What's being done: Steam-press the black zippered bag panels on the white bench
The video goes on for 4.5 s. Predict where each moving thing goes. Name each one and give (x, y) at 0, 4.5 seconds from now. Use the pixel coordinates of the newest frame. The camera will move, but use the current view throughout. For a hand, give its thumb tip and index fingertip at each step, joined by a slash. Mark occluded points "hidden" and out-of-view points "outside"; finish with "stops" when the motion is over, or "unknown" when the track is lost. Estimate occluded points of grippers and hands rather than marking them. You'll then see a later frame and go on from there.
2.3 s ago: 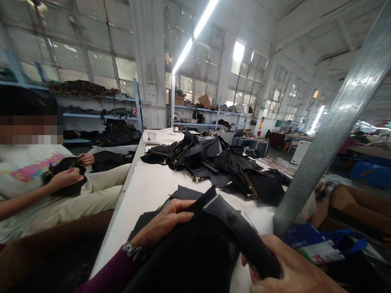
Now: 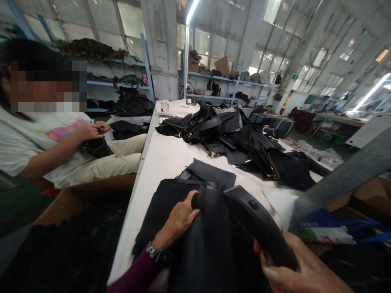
black handheld steamer: (261, 224) (240, 270)
black zippered bag panel: (208, 244) (175, 208)
left hand: (200, 209)/(200, 194) (182, 249)/(192, 237)
right hand: (261, 264)/(256, 250) outside

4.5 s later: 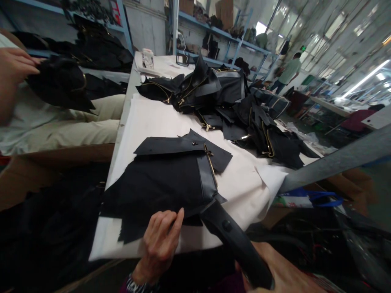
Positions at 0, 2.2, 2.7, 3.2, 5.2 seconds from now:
black handheld steamer: (235, 240) hidden hidden (252, 193) (313, 238)
black zippered bag panel: (166, 183) (166, 183) (176, 184) (178, 196) hidden
left hand: (174, 221)/(185, 212) (145, 222)/(150, 219) (197, 149)/(197, 154) (210, 142)/(200, 148) unknown

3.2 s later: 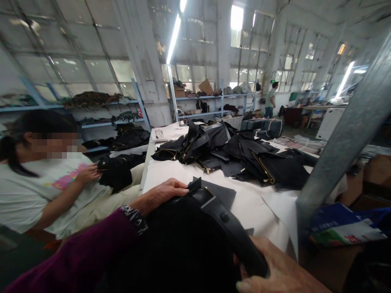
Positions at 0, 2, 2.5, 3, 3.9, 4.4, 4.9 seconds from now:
black handheld steamer: (232, 230) (297, 270) (262, 246) (240, 230) outside outside outside
black zippered bag panel: (177, 248) hidden hidden (200, 235) hidden hidden (188, 221)
right hand: (241, 290)/(235, 268) outside unknown

